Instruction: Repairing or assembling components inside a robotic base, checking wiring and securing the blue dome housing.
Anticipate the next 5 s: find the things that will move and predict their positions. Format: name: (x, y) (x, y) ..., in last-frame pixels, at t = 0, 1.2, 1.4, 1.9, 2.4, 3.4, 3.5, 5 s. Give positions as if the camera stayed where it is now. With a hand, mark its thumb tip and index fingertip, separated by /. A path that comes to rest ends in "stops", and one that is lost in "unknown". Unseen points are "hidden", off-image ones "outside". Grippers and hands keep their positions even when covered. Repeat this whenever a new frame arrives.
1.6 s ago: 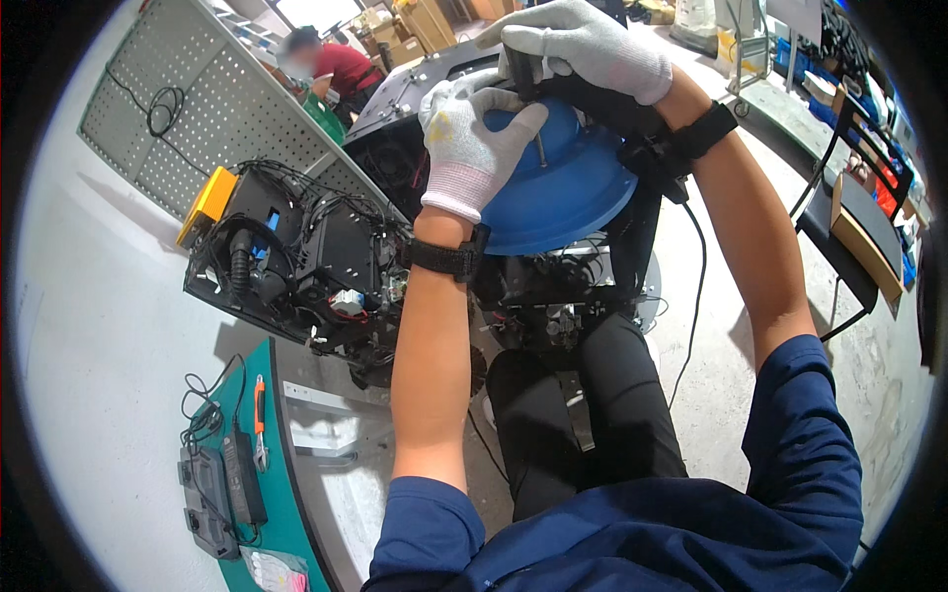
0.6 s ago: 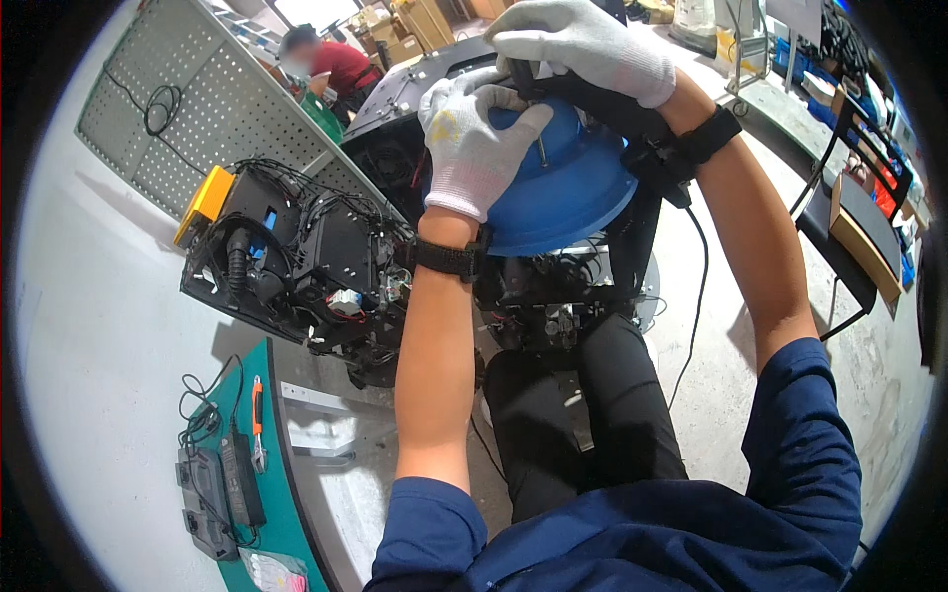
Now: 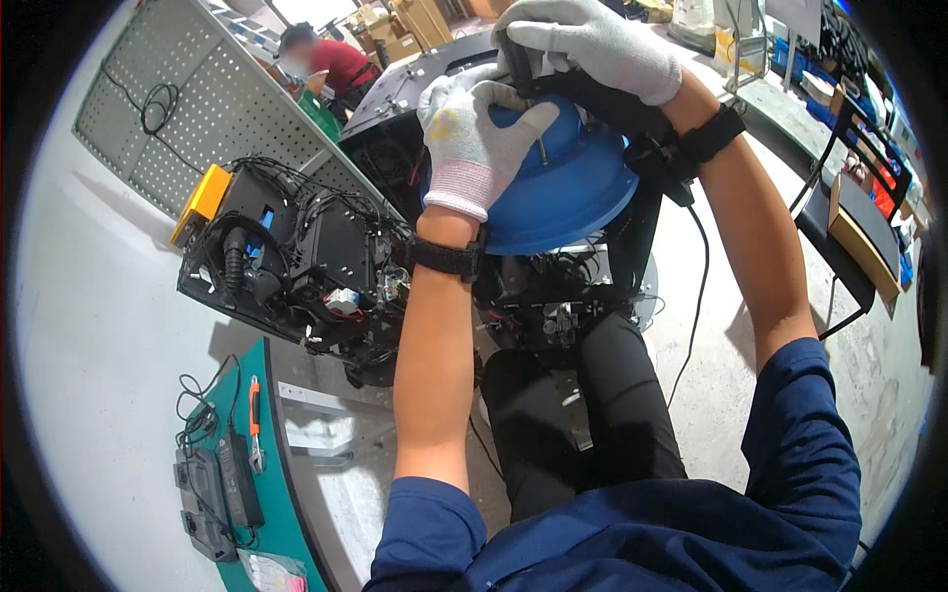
right hand: (509, 31)/(498, 40) (514, 37)/(508, 49) (506, 42)/(503, 47) (515, 45)/(507, 47) (520, 52)/(486, 28) (511, 42)/(501, 42) stops

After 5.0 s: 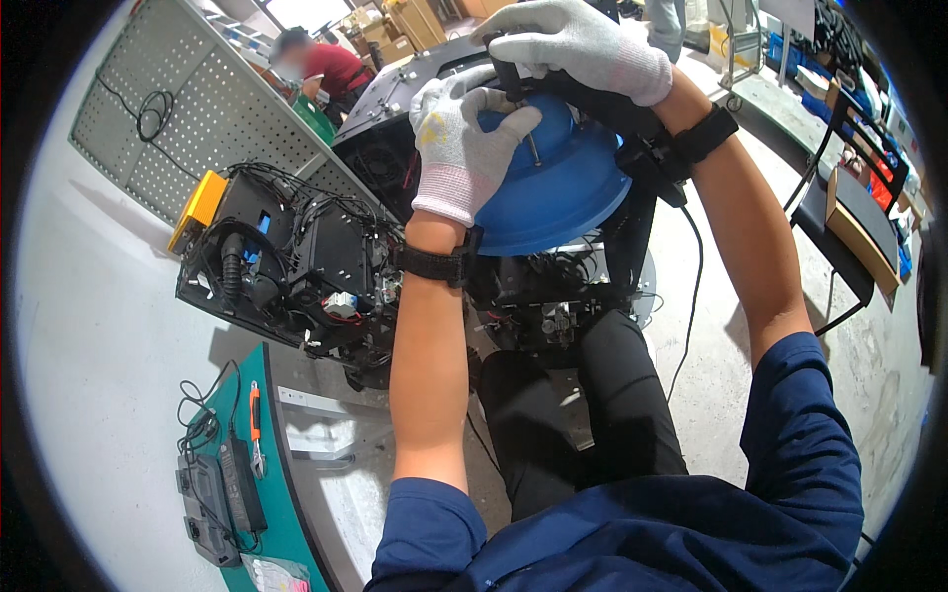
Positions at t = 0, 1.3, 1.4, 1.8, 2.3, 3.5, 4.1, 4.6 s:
black-handled screwdriver: (515, 96) (515, 100) (517, 101) (512, 97) (518, 100) (515, 99) (515, 98) (458, 74)
left hand: (536, 120)/(508, 116) (540, 121)/(508, 111) (541, 124)/(509, 116) (533, 121)/(504, 113) (543, 129)/(513, 120) (538, 120)/(498, 113) (536, 123)/(505, 119) (418, 113)/(412, 92)
right hand: (497, 45)/(490, 41) (494, 53)/(505, 59) (491, 54)/(507, 58) (495, 41)/(490, 50) (493, 57)/(508, 53) (497, 53)/(515, 58) (498, 48)/(488, 46) (446, 17)/(440, 20)

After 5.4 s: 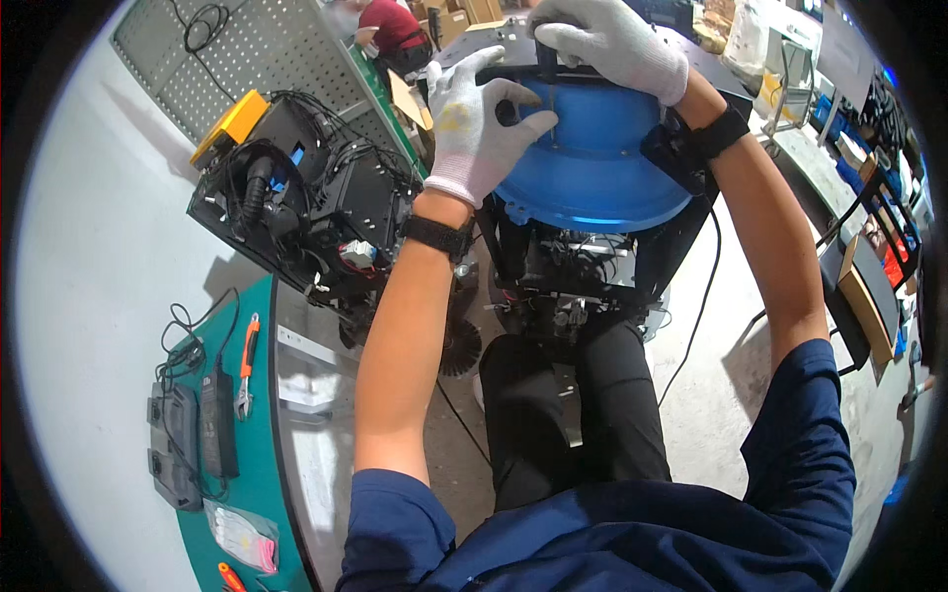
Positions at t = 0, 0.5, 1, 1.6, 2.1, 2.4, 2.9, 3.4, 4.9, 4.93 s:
left hand: (545, 119)/(528, 101) (548, 120)/(524, 99) (537, 119)/(520, 102) (544, 57)/(507, 12) (537, 68)/(530, 54) (546, 67)/(533, 62) (564, 66)/(542, 54) (575, 81)/(543, 60) (567, 193)/(545, 141) (571, 193)/(549, 141)
right hand: (545, 31)/(534, 25) (544, 27)/(539, 28) (540, 28)/(525, 25) (534, 31)/(517, 27) (532, 43)/(531, 44) (528, 40)/(541, 31) (545, 53)/(544, 49) (531, 41)/(544, 45) (528, 29)/(530, 24) (527, 26)/(529, 21)

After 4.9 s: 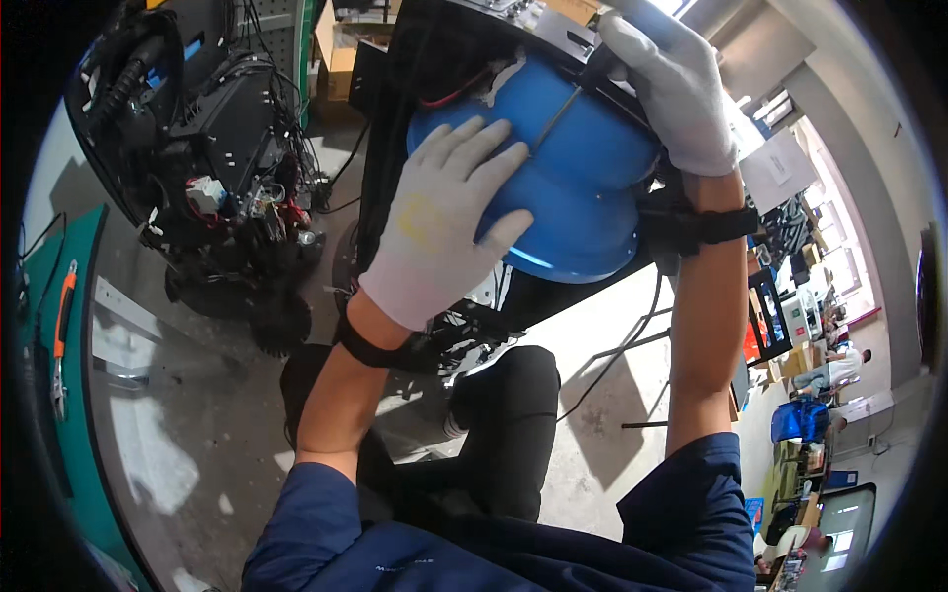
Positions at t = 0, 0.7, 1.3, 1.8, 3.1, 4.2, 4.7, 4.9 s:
black-handled screwdriver: (584, 81) (574, 78) (581, 82) (581, 84) (599, 93) (608, 92) stops
left hand: (513, 217)/(519, 148) (535, 235)/(544, 169) (526, 235)/(542, 170) (525, 238)/(543, 171) (527, 219)/(545, 161) (532, 228)/(551, 174) stops
right hand: (597, 17)/(587, 12) (614, 11)/(588, 1) (637, 22)/(607, 0) (641, 30)/(621, 13) (611, 31)/(593, 36) (606, 67)/(580, 37) (592, 48)/(576, 34) (602, 56)/(576, 30)

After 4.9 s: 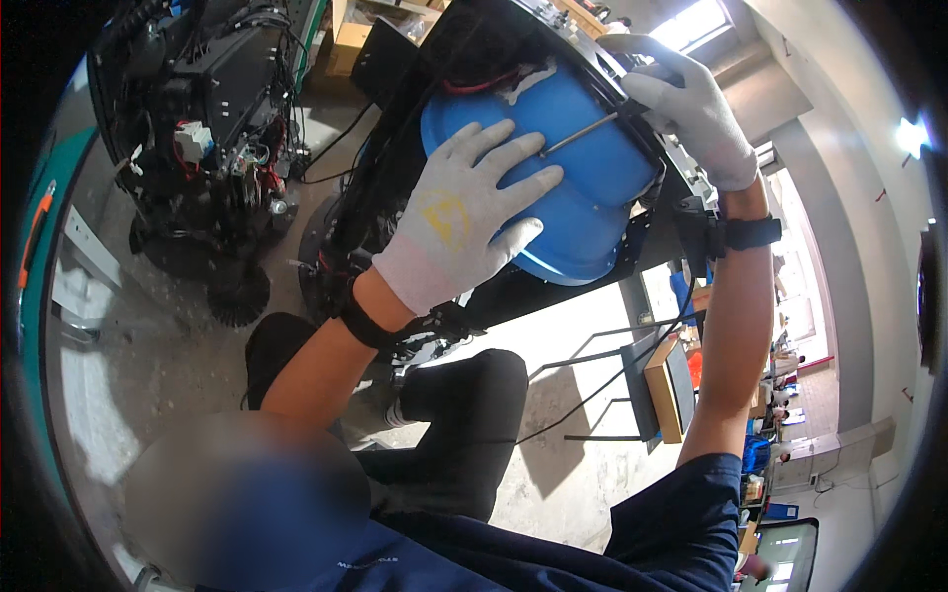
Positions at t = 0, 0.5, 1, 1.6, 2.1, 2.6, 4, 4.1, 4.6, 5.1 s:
black-handled screwdriver: (624, 111) (625, 106) (621, 111) (626, 108) (616, 102) (608, 103) stops
left hand: (526, 222)/(560, 175) (529, 224)/(559, 175) (534, 227)/(566, 175) (535, 228)/(565, 174) (526, 221)/(555, 174) (516, 212)/(539, 155) (510, 221)/(534, 160) stops
right hand: (628, 80)/(607, 51) (634, 91)/(618, 48) (634, 80)/(612, 36) (648, 99)/(614, 55) (640, 94)/(627, 43) (644, 56)/(623, 67) (662, 60)/(641, 29) (662, 60)/(641, 28) (665, 59)/(635, 28) (663, 60)/(633, 31)

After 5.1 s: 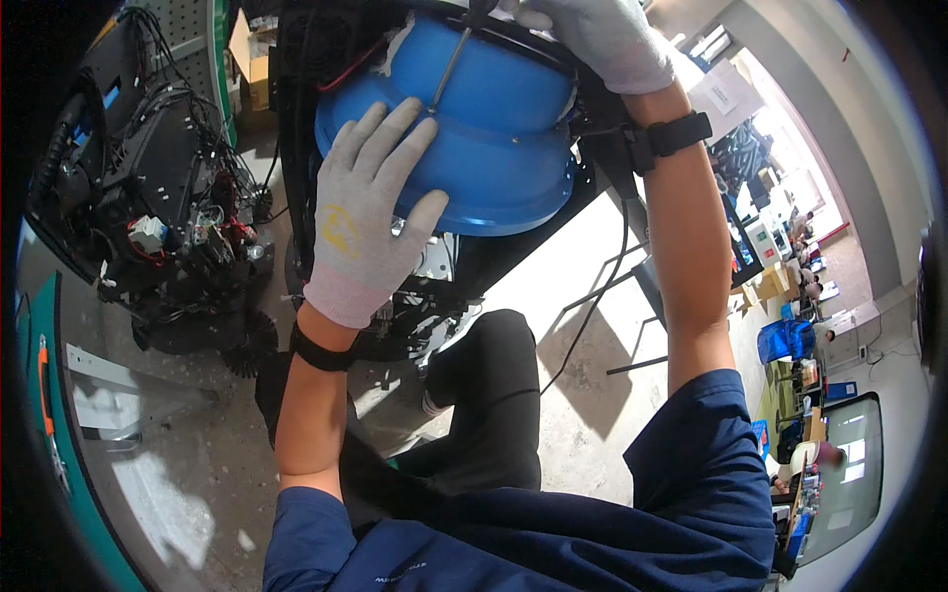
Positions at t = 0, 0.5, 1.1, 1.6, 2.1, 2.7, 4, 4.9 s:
black-handled screwdriver: (472, 25) (478, 29) (474, 24) (482, 22) (483, 22) (470, 22) (431, 25) (457, 18)

